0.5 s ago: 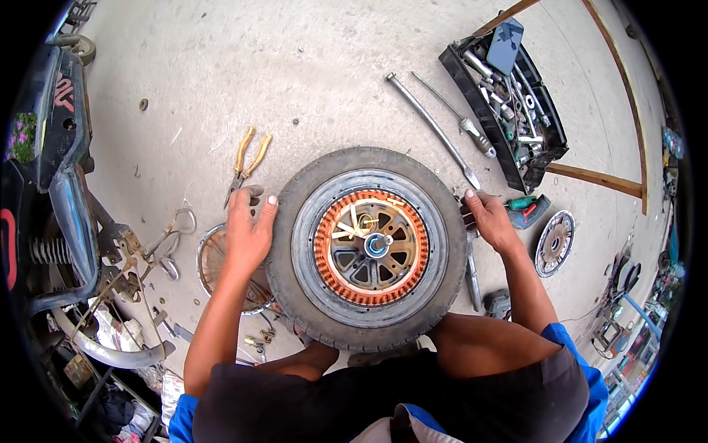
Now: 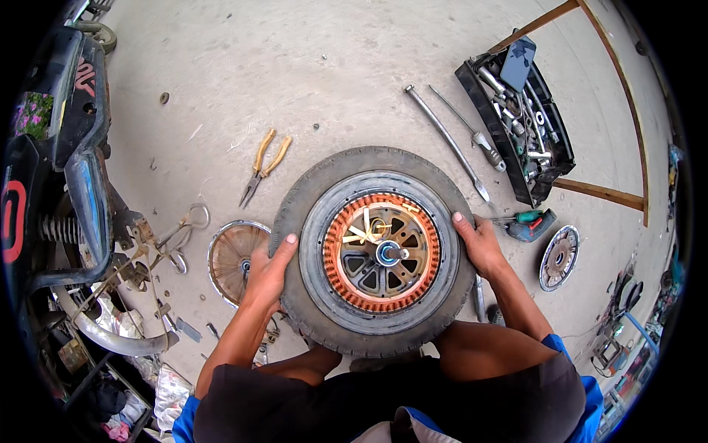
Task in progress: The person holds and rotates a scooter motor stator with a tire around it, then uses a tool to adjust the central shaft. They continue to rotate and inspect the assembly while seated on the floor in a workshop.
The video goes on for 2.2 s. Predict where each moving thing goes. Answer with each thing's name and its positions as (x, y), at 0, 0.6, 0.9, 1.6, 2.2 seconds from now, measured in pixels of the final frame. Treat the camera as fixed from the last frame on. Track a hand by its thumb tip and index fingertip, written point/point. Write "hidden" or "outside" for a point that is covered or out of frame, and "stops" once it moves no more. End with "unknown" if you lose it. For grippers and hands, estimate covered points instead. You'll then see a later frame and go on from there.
scooter wheel with tire and copper motor stator: (374, 251) (295, 154) (237, 143) (212, 154) (217, 186)
left hand: (292, 235)/(294, 231) (185, 202)/(189, 174) (144, 198)/(145, 173) (159, 216)/(137, 205) (169, 242)/(151, 234)
right hand: (454, 214)/(454, 220) (427, 120)/(421, 112) (366, 85)/(360, 82) (300, 83)/(295, 88) (281, 111)/(288, 117)

